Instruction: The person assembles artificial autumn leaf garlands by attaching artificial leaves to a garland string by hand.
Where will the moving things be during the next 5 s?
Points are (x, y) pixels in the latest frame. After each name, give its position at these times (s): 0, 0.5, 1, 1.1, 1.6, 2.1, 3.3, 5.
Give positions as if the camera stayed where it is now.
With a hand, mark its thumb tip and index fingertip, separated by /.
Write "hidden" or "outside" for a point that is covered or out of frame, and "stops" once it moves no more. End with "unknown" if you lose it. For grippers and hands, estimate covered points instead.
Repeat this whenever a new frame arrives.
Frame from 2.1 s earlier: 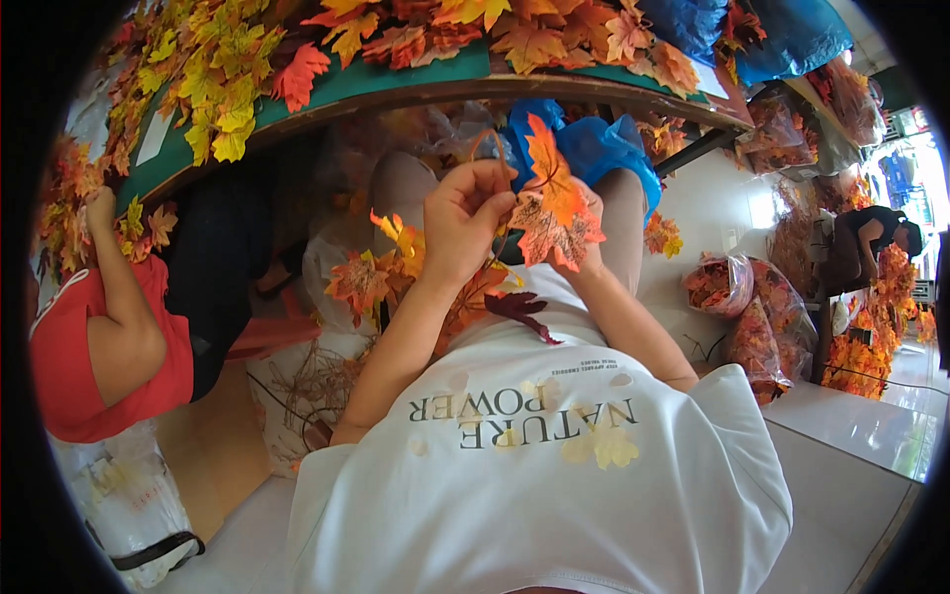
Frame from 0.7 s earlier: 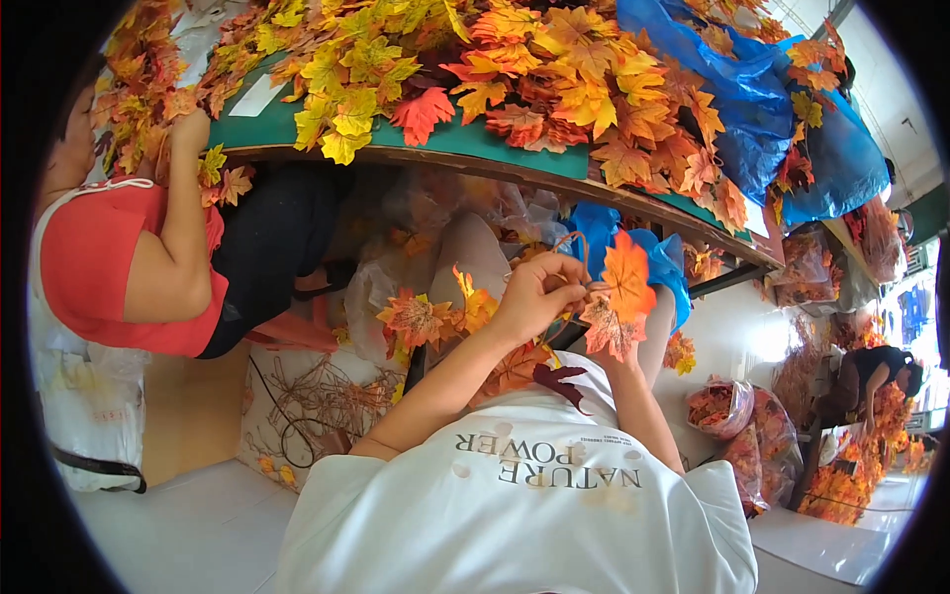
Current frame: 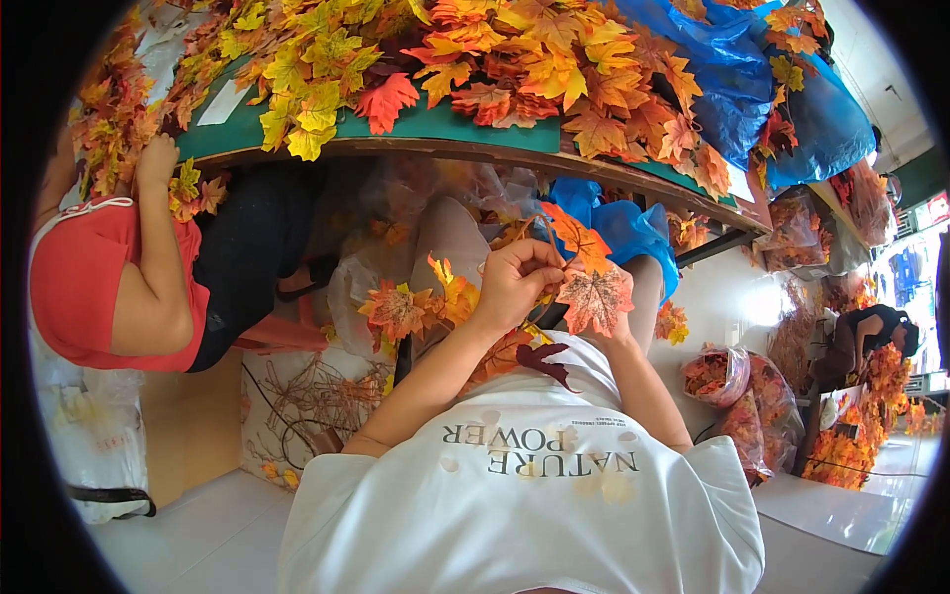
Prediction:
autumn leaf garland: (497, 304) (504, 313) (504, 318) (505, 313) (475, 316) (473, 316) (479, 307) (532, 302)
red and maroon leaf sprig: hidden hidden hidden hidden hidden (393, 101) (413, 76) (607, 223)
left hand: (560, 270)/(559, 264) (561, 262)/(560, 255) (560, 263)/(561, 258) (558, 257)/(560, 246) (517, 242)/(520, 248) (536, 252)/(537, 258) (536, 250)/(537, 257) (584, 258)/(590, 241)
right hand: (583, 270)/(575, 263) (590, 265)/(581, 260) (583, 273)/(579, 264) (579, 266)/(575, 259) (545, 125)/(539, 112) (393, 59)/(401, 52) (406, 19)/(417, 9) (607, 251)/(607, 241)

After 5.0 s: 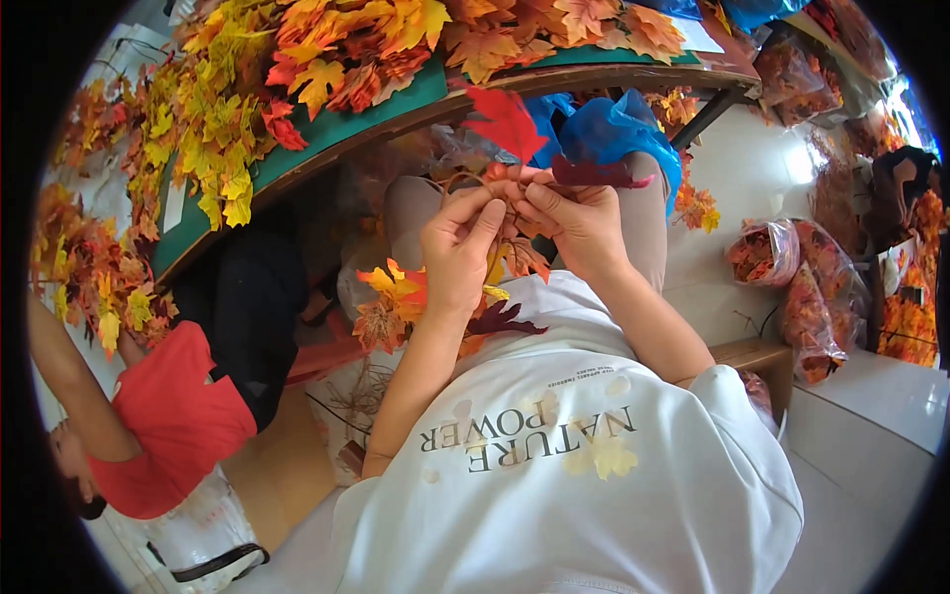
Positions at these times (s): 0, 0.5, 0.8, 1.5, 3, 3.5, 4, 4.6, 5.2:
autumn leaf garland: (468, 275) (479, 276) (476, 278) (460, 266) (442, 288) (416, 278) (384, 230) (438, 280) (438, 290)
red and maroon leaf sprig: (531, 146) (528, 145) (526, 145) (510, 180) (393, 214) (346, 218) (270, 172) (440, 234) (452, 256)
left hand: (508, 203)/(511, 179) (521, 206)/(512, 165) (520, 210)/(509, 171) (494, 209)/(504, 186) (414, 202)/(431, 194) (380, 192)/(388, 187) (283, 191)/(277, 176) (430, 180)/(421, 160) (459, 194)/(449, 174)
right hand: (535, 182)/(533, 169) (540, 188)/(538, 179) (538, 189)/(539, 180) (515, 212)/(527, 212) outside outside outside outside (485, 153)/(483, 149)

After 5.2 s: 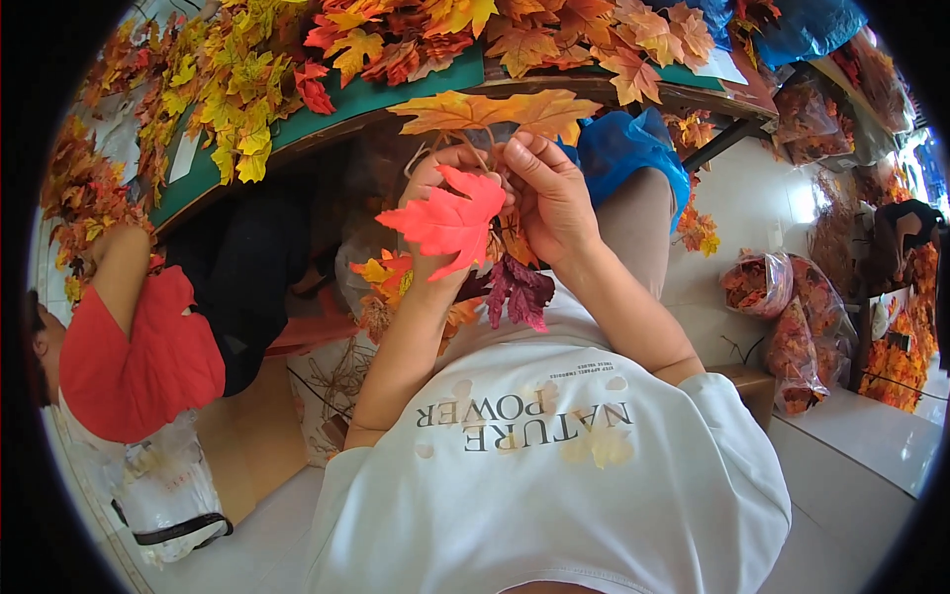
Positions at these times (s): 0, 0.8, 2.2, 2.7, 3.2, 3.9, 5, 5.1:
autumn leaf garland: (453, 267) (453, 267) (443, 263) (426, 266) (438, 256) (411, 274) stops
red and maroon leaf sprig: (469, 238) (470, 235) (460, 237) (486, 253) (493, 237) (462, 269) hidden hidden
golden orange leaf sprig: (497, 113) (491, 108) (522, 134) (509, 161) (505, 149) (481, 207) (485, 229) (484, 230)
left hand: (487, 177)/(479, 158) (493, 179)/(482, 162) (476, 191)/(476, 161) (486, 196)/(488, 173) (476, 181)/(471, 164) (450, 197)/(445, 192) (473, 202)/(472, 196) (472, 202)/(472, 196)
right hand: (518, 143)/(514, 139) (519, 145)/(507, 148) (504, 177)/(495, 181) (488, 220)/(486, 198) (494, 184)/(494, 164) (466, 154)/(449, 141) (418, 16)/(408, 19) (421, 13)/(412, 15)

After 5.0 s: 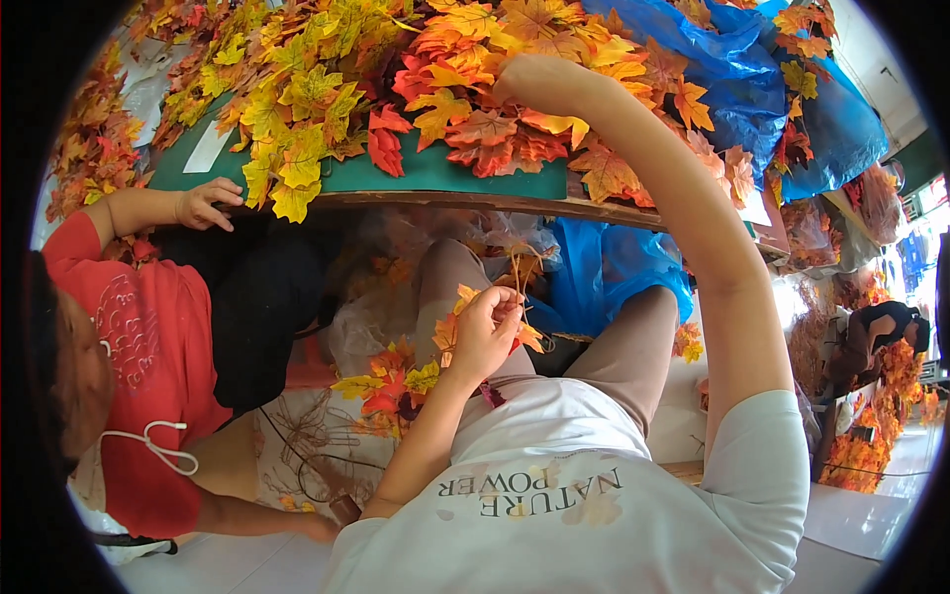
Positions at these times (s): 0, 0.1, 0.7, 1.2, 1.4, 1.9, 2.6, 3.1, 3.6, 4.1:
autumn leaf garland: (438, 364) (438, 363) (440, 361) (464, 353) (475, 358) (489, 358) (494, 355) (506, 361) (533, 358) (544, 363)
red and maroon leaf sprig: hidden hidden (491, 366) (485, 380) (503, 378) (526, 377) (525, 378) (532, 382) (556, 388) (567, 384)
golden orange leaf sprig: (525, 336) (525, 336) (529, 341) (536, 332) (547, 329) (570, 340) (576, 345) (586, 353) (600, 356) (604, 350)
red-edged tan leaf sprig: (482, 126) (484, 120) (474, 32) (561, 199) (569, 218) (596, 242) (597, 247) (612, 252) (629, 277) (633, 276)
left hand: (518, 307)/(519, 300) (518, 307)/(519, 301) (515, 305)/(515, 297) (505, 294)/(506, 288) (520, 296)/(515, 284) (556, 290)/(552, 279) (558, 292)/(554, 281) (564, 294)/(568, 287) (597, 310)/(583, 264) (604, 309)/(588, 269)
right hand: (513, 99)/(500, 99) (519, 98)/(507, 96) (525, 21)/(516, 27) (551, 242)/(556, 240) (558, 260)/(560, 251) (579, 265)/(562, 263) (581, 269)/(565, 264) (595, 274)/(584, 268) (611, 291)/(599, 288) (617, 291)/(605, 289)

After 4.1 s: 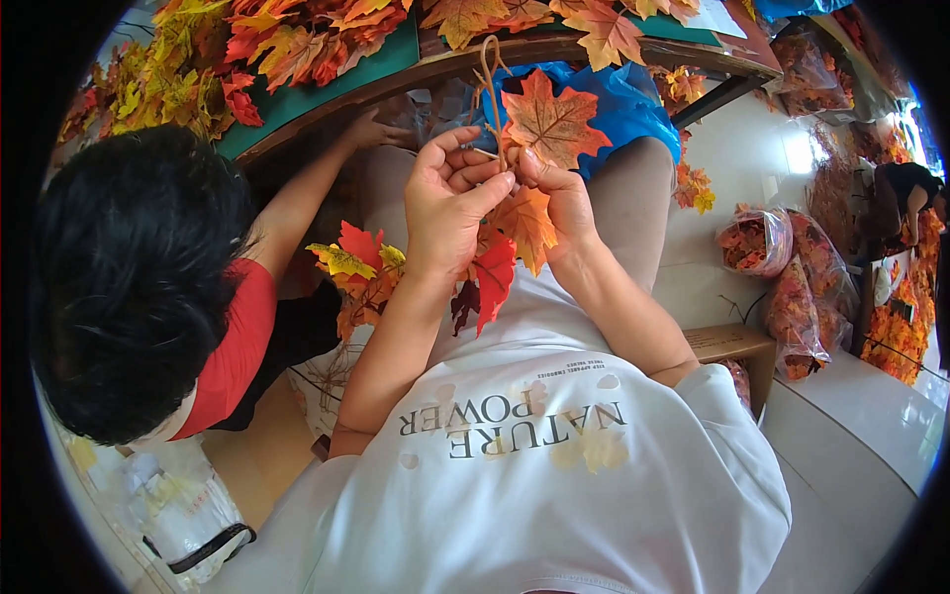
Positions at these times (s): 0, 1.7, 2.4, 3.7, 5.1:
autumn leaf garland: (453, 260) (422, 254) (427, 229) (474, 240) (427, 268)
red and maroon leaf sprig: (485, 279) (469, 266) (460, 264) hidden (494, 308)
golden orange leaf sprig: (525, 226) (491, 238) (492, 223) hidden (505, 247)
red-edged tan leaf sprig: (551, 123) (481, 176) (465, 185) hidden (470, 201)
blue plastic bag: (616, 111) (616, 111) (616, 111) (408, 151) (243, 307)
left hand: (508, 175)/(478, 132) (471, 208)/(460, 178) (469, 199)/(464, 189) (449, 248)/(458, 240) (468, 225)/(482, 191)
right hand: (529, 147)/(513, 149) (475, 195)/(478, 188) (640, 127)/(681, 95) (259, 332)/(263, 323) (500, 209)/(493, 160)

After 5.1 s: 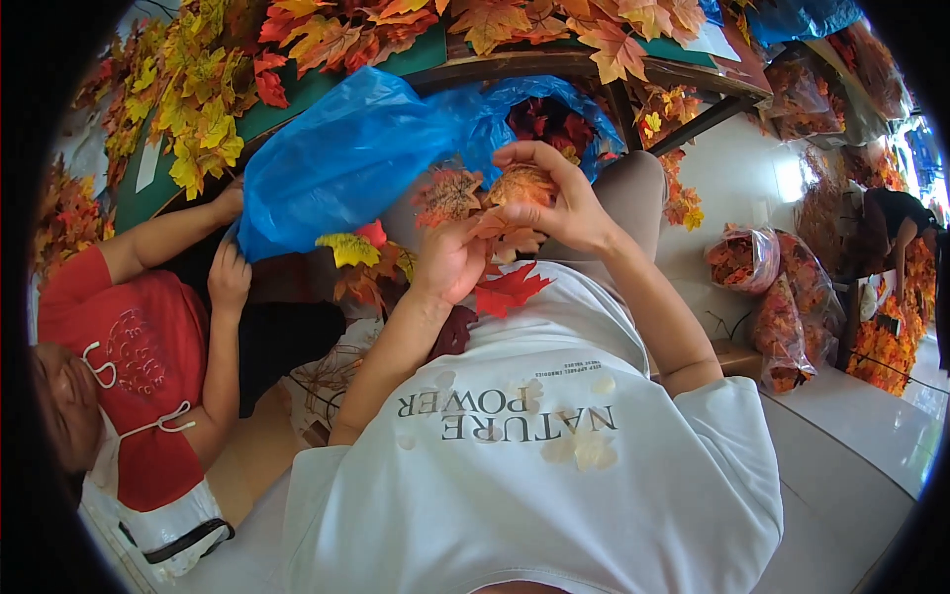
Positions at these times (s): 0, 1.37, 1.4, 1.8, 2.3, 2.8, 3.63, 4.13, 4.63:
autumn leaf garland: (438, 252) (420, 265) (420, 265) (414, 266) (405, 265) (403, 264) (380, 241) (326, 225) (306, 228)
red and maroon leaf sprig: (497, 297) (477, 279) (477, 278) (466, 276) (464, 270) (456, 305) (444, 256) (319, 171) (269, 186)
red-edged tan leaf sprig: (482, 193) (487, 161) (486, 161) (489, 164) (459, 140) hidden hidden hidden hidden
left hand: (478, 216)/(493, 187) (483, 210)/(481, 184) (481, 211)/(480, 186) (474, 204)/(472, 185) (458, 185)/(450, 176) (441, 200)/(448, 188) (334, 169)/(340, 159) (237, 213)/(243, 204) (208, 208)/(220, 197)
right hand: (513, 199)/(507, 156) (501, 210)/(501, 205) (500, 211)/(499, 204) (486, 215)/(490, 210) (478, 180)/(483, 161) (469, 218)/(466, 220) outside outside (433, 126)/(424, 125)

